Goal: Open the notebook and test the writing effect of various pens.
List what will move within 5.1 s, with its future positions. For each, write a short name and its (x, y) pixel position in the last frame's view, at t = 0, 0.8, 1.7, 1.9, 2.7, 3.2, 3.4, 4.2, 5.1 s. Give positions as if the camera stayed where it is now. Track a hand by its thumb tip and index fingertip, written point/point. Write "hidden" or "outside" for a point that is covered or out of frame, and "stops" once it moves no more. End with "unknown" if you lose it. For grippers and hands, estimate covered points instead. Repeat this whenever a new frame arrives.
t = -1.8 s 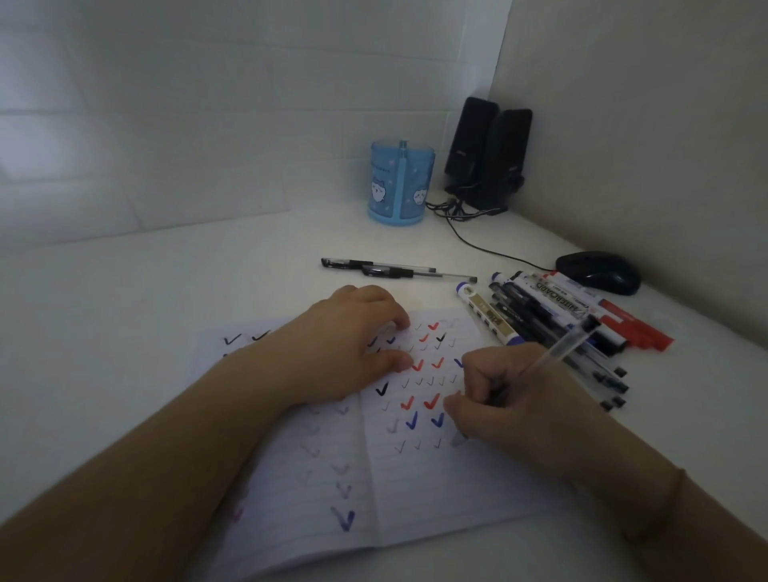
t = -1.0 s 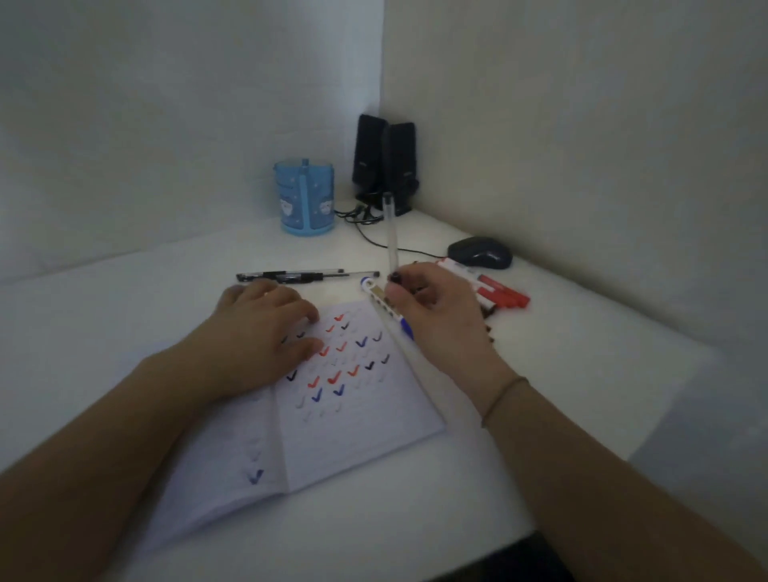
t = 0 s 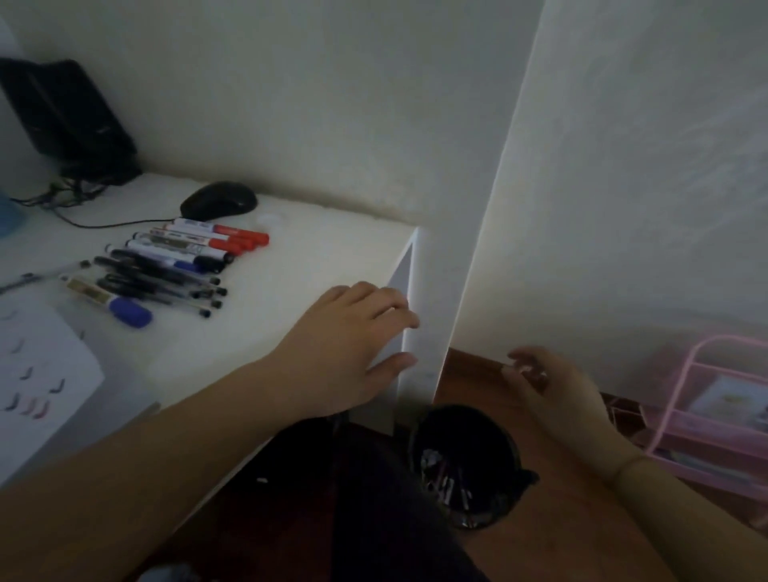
blue and white notebook: (42, 384) outside outside stops
black gel pen: (30, 278) (30, 278) outside outside (11, 242) (88, 321) (92, 333) (68, 312) (29, 309)
left hand: (412, 357)/(414, 325) (42, 367)/(55, 311) outside outside outside outside outside outside outside
right hand: (505, 372)/(508, 359) (113, 298)/(118, 289) outside/(4, 259) outside outside outside/(45, 372) outside/(44, 384) (31, 329)/outside outside

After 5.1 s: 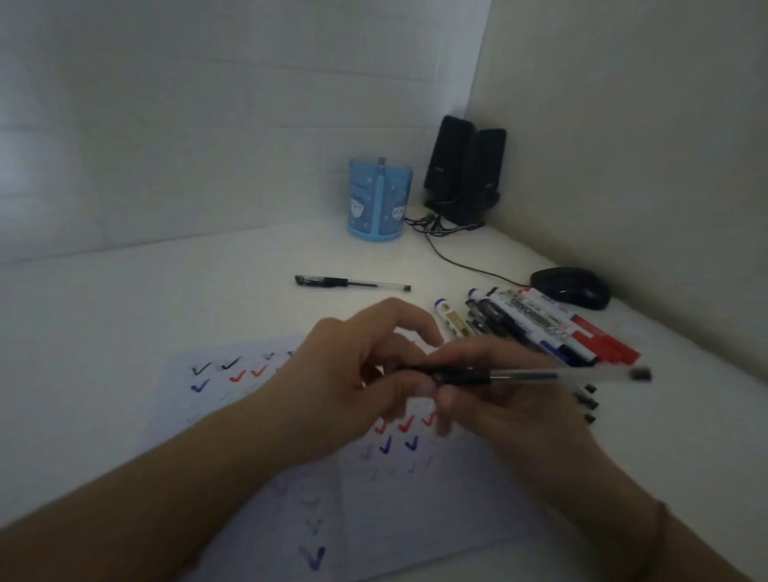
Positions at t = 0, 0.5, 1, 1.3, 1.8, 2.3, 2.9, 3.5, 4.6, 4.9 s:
black gel pen: (528, 376) (537, 307) (522, 348) hidden hidden hidden hidden hidden hidden hidden
black gel pen: (353, 283) (353, 283) (356, 286) (455, 289) (529, 440) (577, 409) (540, 404) (567, 393) (526, 399) (589, 345)
left hand: (427, 368)/(441, 344) (380, 329)/(381, 308) (334, 276)/(325, 276) (424, 301)/(422, 311) (468, 428)/(465, 433) (424, 378)/(432, 356) (423, 407)/(442, 387) (419, 396)/(436, 367) (420, 375)/(437, 371) (463, 398)/(467, 354)
right hand: (431, 390)/(433, 371) (529, 332)/(541, 314) (511, 350)/(527, 337) (506, 338)/(503, 338) (468, 402)/(499, 440) (531, 363)/(504, 360) (444, 405)/(483, 427) (465, 376)/(488, 392) (471, 390)/(470, 390) (492, 359)/(480, 332)

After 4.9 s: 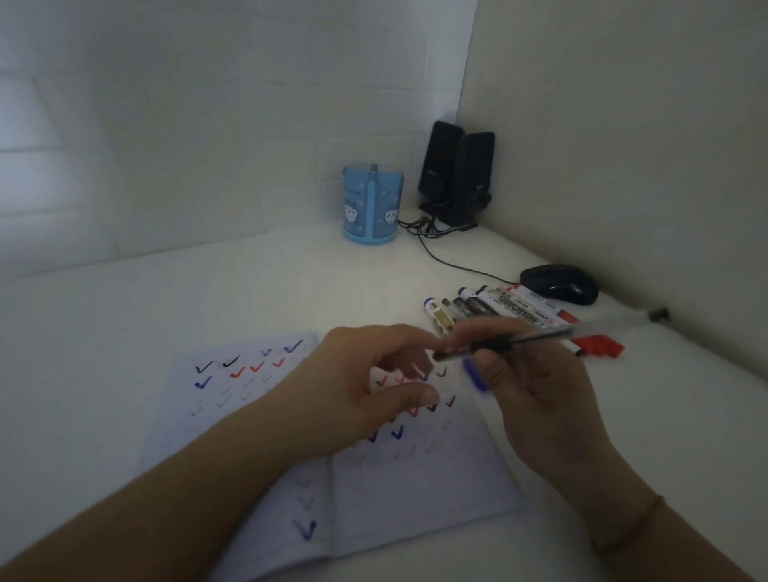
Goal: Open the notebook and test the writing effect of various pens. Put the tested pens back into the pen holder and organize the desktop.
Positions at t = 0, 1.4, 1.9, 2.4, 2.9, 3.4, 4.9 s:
blue and white notebook: (330, 450) (412, 435) (294, 384) (146, 282) stops
blue pen holder: (372, 205) (372, 205) (372, 205) (372, 205) (372, 205) (364, 201) (358, 358)
black gel pen: (552, 335) (501, 343) hidden hidden hidden hidden hidden
thick blue marker with gold label: (451, 332) (451, 332) (451, 332) (451, 332) (451, 332) (451, 332) (516, 254)
left hand: (441, 388)/(445, 347) (434, 445)/(425, 377) (309, 487)/(345, 387) (170, 319)/(183, 292) (348, 328)/(353, 313) (338, 300)/(341, 280) (321, 274)/(358, 274)
right hand: (465, 351)/(455, 326) (554, 321)/(500, 323) (523, 329)/(482, 332) (406, 333)/(410, 334) (369, 217)/(398, 173) (336, 194)/(394, 132) (545, 216)/(534, 203)

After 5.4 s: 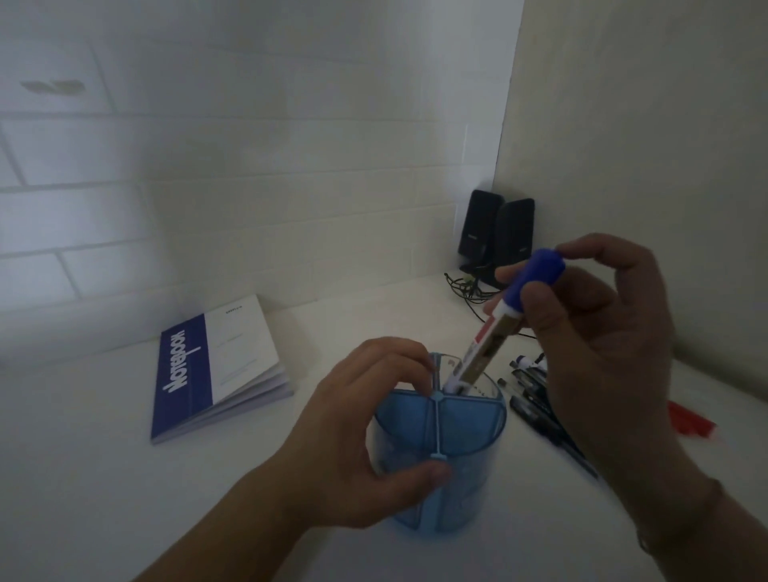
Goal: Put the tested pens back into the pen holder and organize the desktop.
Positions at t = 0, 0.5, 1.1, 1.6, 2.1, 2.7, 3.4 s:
thick blue marker with gold label: (503, 324) (494, 385) stops
slim white marker with blue cap: (601, 406) (601, 406) (585, 398) (607, 320) (406, 425) stops
red and white marker: (684, 416) (684, 416) (684, 416) (684, 416) (684, 416) (645, 389) (645, 303)
left hand: (450, 450)/(435, 388) (459, 441)/(442, 391) (457, 434)/(442, 393) (432, 403)/(440, 388) (447, 422)/(442, 387) (404, 387)/(421, 362) (417, 429)/(374, 295)
right hand: (523, 287)/(548, 256) (576, 300)/(579, 281) (592, 420)/(615, 413) (672, 266)/(645, 244) (527, 360)/(512, 362) (672, 387)/(678, 402) (702, 261)/(657, 259)

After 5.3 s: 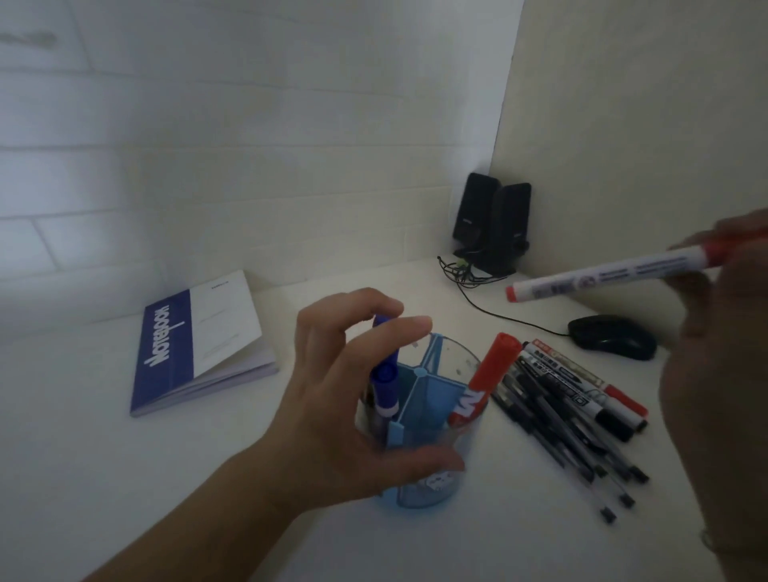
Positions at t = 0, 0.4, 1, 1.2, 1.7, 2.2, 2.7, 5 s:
white marker with red cap: (636, 269) (472, 385) (458, 301) stops
red-capped marker with printed label: (588, 377) (588, 376) (588, 376) (591, 340) (567, 312) (404, 310) stops
thick white marker with black cap: (576, 394) (576, 394) (576, 394) (576, 394) (576, 394) (576, 394) (576, 394) (415, 406)
slim white marker with black end: (588, 388) (588, 388) (588, 388) (588, 388) (587, 388) (586, 388) (585, 388) (395, 364)
left hand: (458, 452)/(421, 312) (462, 450)/(428, 314) (459, 437)/(455, 344) (460, 433)/(488, 388) (458, 424)/(438, 363) (469, 450)/(423, 296) (425, 424)/(433, 335) (403, 354)/(406, 317)
right hand: (736, 144)/(724, 133) (488, 356)/(458, 354) (599, 382)/(620, 400) (594, 333)/(607, 336) (648, 269)/(621, 236) (491, 376)/(447, 315) (599, 402)/(619, 415) (466, 355)/(451, 329)

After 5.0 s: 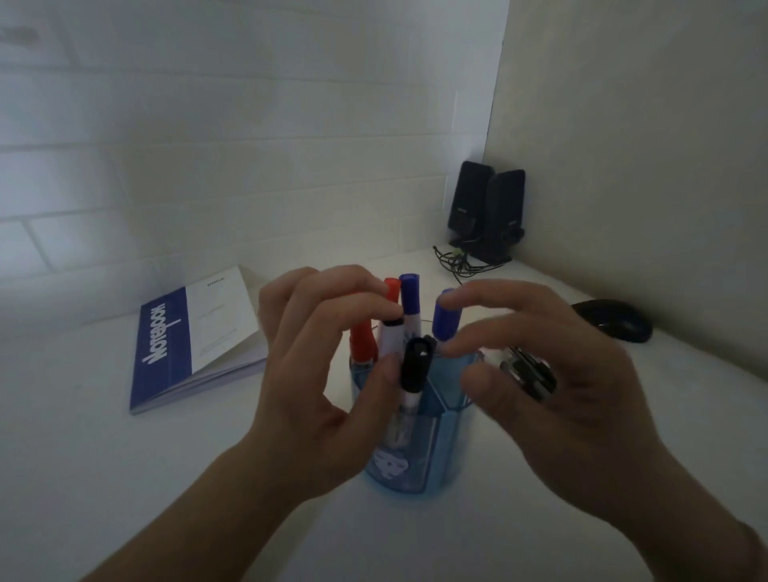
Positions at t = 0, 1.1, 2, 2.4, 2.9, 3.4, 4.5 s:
blue pen holder: (416, 414) (420, 389) (435, 383) (437, 386) (433, 379) (438, 385) (443, 385)
thick white marker with black cap: (409, 390) (396, 345) stops
slim white marker with black end: (390, 350) (368, 310) (368, 310) (368, 310) (368, 310) (368, 310) hidden
black gel pen: hidden (569, 381) (454, 351) (487, 339) stops
black gel pen: hidden hidden hidden (578, 404) (576, 330) (557, 269) (475, 333)
left hand: (398, 341)/(399, 304) (451, 402)/(385, 268) (473, 394)/(440, 281) (469, 400)/(467, 336) (493, 425)/(483, 352) (472, 387)/(441, 331) (472, 404)/(487, 338)
right hand: (459, 337)/(443, 313) (550, 358)/(540, 340) (492, 330)/(470, 284) (549, 361)/(554, 358) (564, 306)/(564, 296) (586, 279)/(653, 200) (515, 364)/(524, 378)

